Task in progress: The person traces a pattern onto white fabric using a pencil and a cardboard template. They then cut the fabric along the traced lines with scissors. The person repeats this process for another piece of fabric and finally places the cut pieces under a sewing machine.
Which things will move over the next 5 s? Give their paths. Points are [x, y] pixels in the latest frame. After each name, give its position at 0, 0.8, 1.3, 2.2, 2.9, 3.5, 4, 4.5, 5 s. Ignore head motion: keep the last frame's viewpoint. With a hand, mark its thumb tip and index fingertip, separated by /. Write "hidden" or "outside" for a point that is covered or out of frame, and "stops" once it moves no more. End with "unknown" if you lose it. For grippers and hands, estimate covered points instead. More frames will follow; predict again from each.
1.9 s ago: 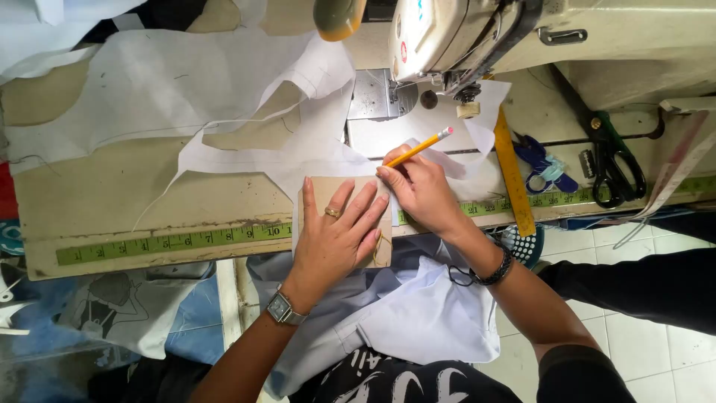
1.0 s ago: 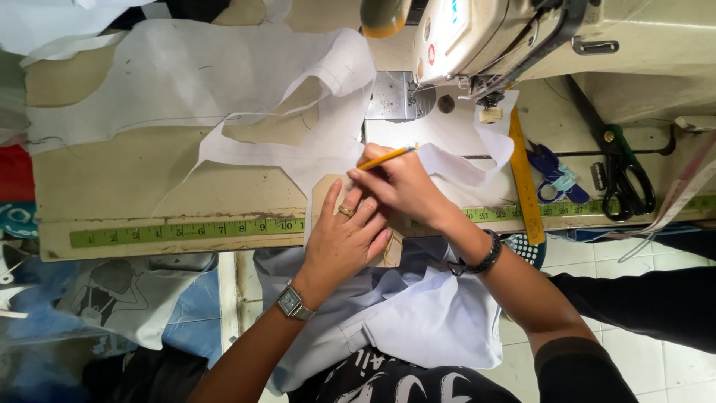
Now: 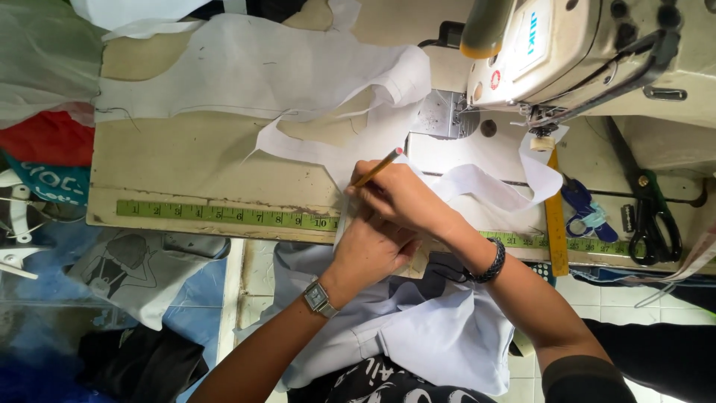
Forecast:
yellow pencil: [377, 169] [380, 170] [371, 181] [373, 173] [633, 229] [588, 156] stops
brown cardboard template: [386, 233] [386, 234] [385, 233] [384, 232] [388, 229] [392, 227] [386, 210] [386, 208] [390, 212]
black tailor's scissors: [642, 184] [642, 184] [642, 184] [642, 184] [642, 184] [642, 184] [642, 184] [642, 182] [575, 346]
left hand: [422, 237]/[413, 230] [417, 235]/[411, 223] [423, 226]/[406, 227] [421, 229]/[411, 224] [424, 242]/[436, 214] [430, 241]/[435, 214] [422, 223]/[425, 194] [429, 232]/[424, 191] [424, 269]/[425, 200]
right hand: [354, 190]/[355, 191] [355, 189]/[357, 188] [350, 202]/[352, 199] [344, 203]/[347, 201] [606, 255]/[603, 254] [509, 253]/[495, 245] [629, 224]/[632, 217] [642, 242]/[664, 228] outside/[542, 386]

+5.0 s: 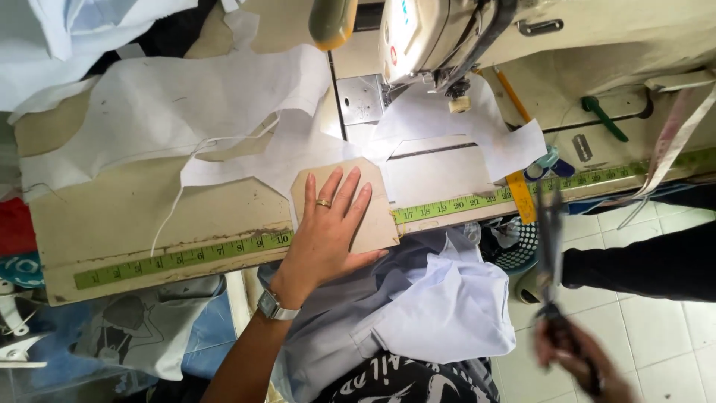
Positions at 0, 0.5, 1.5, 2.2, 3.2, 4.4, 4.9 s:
brown cardboard template: [343, 207] [348, 206] [215, 227] stops
black tailor's scissors: [550, 285] [417, 256] [415, 257] [425, 284] [401, 250] [434, 236] [440, 230]
left hand: [388, 253]/[369, 187] [385, 249]/[370, 187] [308, 215]/[315, 196] [367, 186]/[359, 148] [367, 180]/[357, 144] [369, 199]/[359, 161] [369, 202]/[354, 163]
right hand: [559, 356]/[535, 331] [431, 299]/[449, 324] [427, 300]/[440, 318] [444, 329]/[449, 353] [404, 299]/[416, 318] [455, 286]/[460, 292] [467, 278]/[480, 283]

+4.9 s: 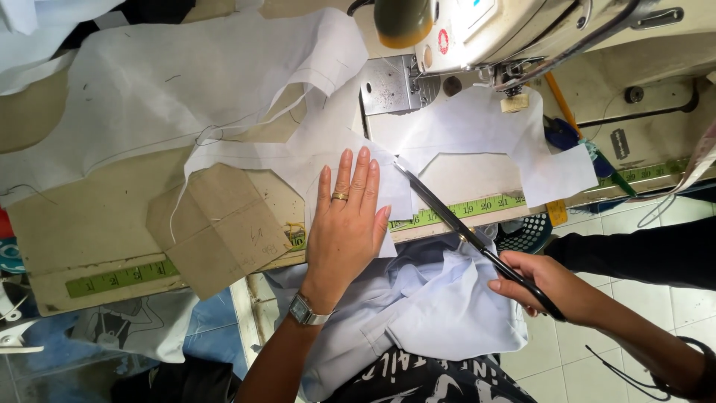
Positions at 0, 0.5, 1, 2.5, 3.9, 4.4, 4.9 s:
black tailor's scissors: [464, 234] [462, 231] [469, 225] [464, 176] [443, 183] [435, 184] [440, 180]
long white fabric remnant: [252, 74] [250, 75] [247, 75] [229, 73] [218, 75] stops
left hand: [391, 206]/[377, 162] [392, 206]/[376, 162] [384, 215]/[382, 199] [371, 227]/[371, 207] [366, 228]/[363, 209] [363, 226]/[362, 212] [343, 233]/[343, 212]
right hand: [491, 285]/[504, 291] [485, 284]/[507, 288] [498, 275]/[511, 280] [509, 203]/[533, 194] [485, 207]/[510, 202] [476, 210]/[501, 205] [481, 211]/[511, 198]

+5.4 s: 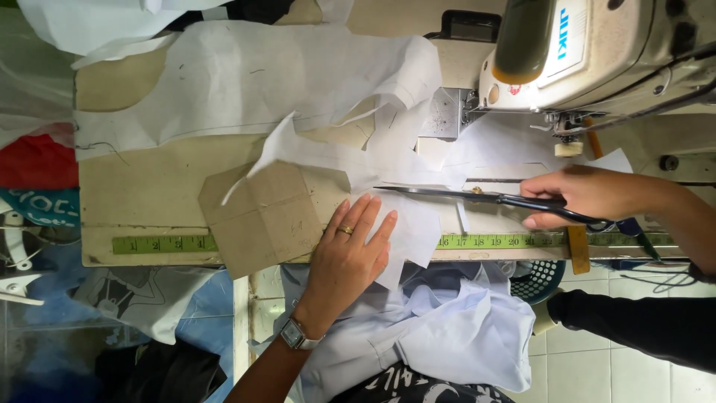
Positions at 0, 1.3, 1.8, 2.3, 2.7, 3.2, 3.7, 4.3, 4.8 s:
black tailor's scissors: [483, 197] [479, 180] [477, 179] [480, 174] [558, 286] [693, 186] [645, 147] [658, 168] [658, 168]
long white fabric remnant: [313, 82] [313, 79] [313, 79] [322, 61] [367, 125] [443, 165] [443, 165] [394, 124] [283, 1]
small white fabric pocket piece: hidden [397, 232] [397, 233] [398, 240] [419, 316] stops
left hand: [384, 235]/[395, 214] [380, 233]/[392, 220] [382, 234]/[391, 221] [382, 234]/[389, 229] [371, 244]/[382, 234] [370, 270]/[390, 249] [285, 212]/[279, 187] [281, 212]/[229, 168] [243, 197]/[222, 186]
right hand: [526, 226]/[555, 214] [534, 202]/[540, 202] [537, 201]/[544, 201] [526, 209]/[550, 207] [585, 330]/[602, 337] [664, 230]/[680, 244] [633, 188]/[640, 176] [453, 228]/[430, 208] [392, 10]/outside

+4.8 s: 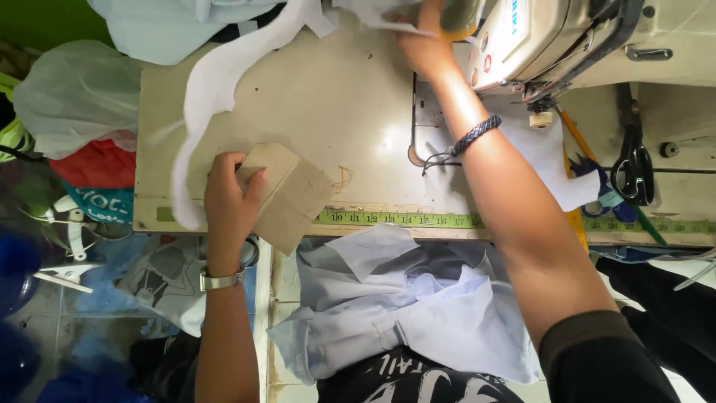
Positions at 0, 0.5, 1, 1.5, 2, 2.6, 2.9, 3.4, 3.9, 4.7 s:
brown cardboard template: [280, 196] [287, 195] [312, 201] [320, 239] [281, 212] [319, 229] [319, 229] [319, 229] [400, 208] [406, 198]
long white fabric remnant: [302, 17] [362, 100] [362, 100] [362, 100] [362, 100] [323, 139] [326, 174] [409, 188] [464, 171] [472, 163]
small white fabric pocket piece: [373, 249] [373, 249] [369, 246] [450, 243] [509, 222] hidden hidden hidden hidden hidden
left hand: [262, 172]/[246, 162] [266, 172]/[251, 165] [288, 182]/[271, 177] [283, 246]/[275, 236] [239, 221]/[235, 217] [312, 193]/[308, 186] [345, 239]/[339, 236] [375, 219]/[369, 216] [367, 192]/[370, 179] [350, 194]/[362, 178]
right hand: [392, 19]/outside [479, 215]/[464, 198] [391, 260]/[399, 259] [473, 283]/[467, 272] [539, 245]/[534, 245] [640, 84]/[632, 86] [543, 198]/[540, 196] [473, 222]/[462, 198] [433, 200]/[436, 185] [445, 258]/[433, 192]

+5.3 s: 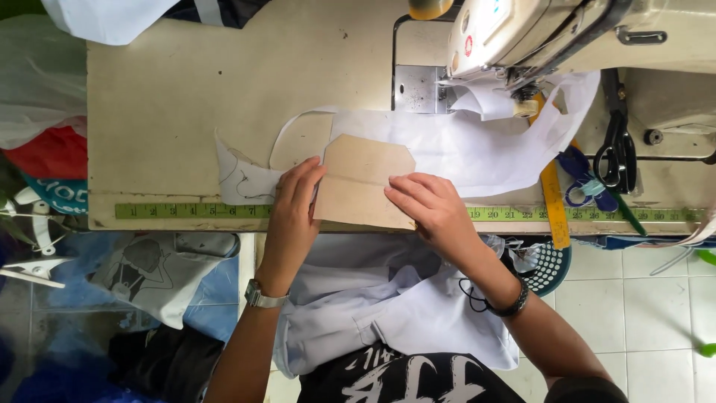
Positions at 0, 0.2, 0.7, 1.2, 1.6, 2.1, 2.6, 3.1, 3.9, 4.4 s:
left hand: [320, 192]/[324, 171] [307, 190]/[310, 173] [302, 187]/[305, 176] [300, 189]/[301, 177] [301, 188]/[302, 176] [298, 188]/[297, 173] [297, 189]/[297, 172] [299, 192]/[310, 175] stops
right hand: [409, 200]/[386, 191] [409, 199]/[386, 191] [414, 195]/[393, 191] [410, 183]/[400, 185] [410, 190]/[397, 189] [405, 190]/[392, 190] [398, 190]/[391, 193] [402, 192]/[394, 194] [405, 191]/[396, 193] [406, 190]/[398, 191]

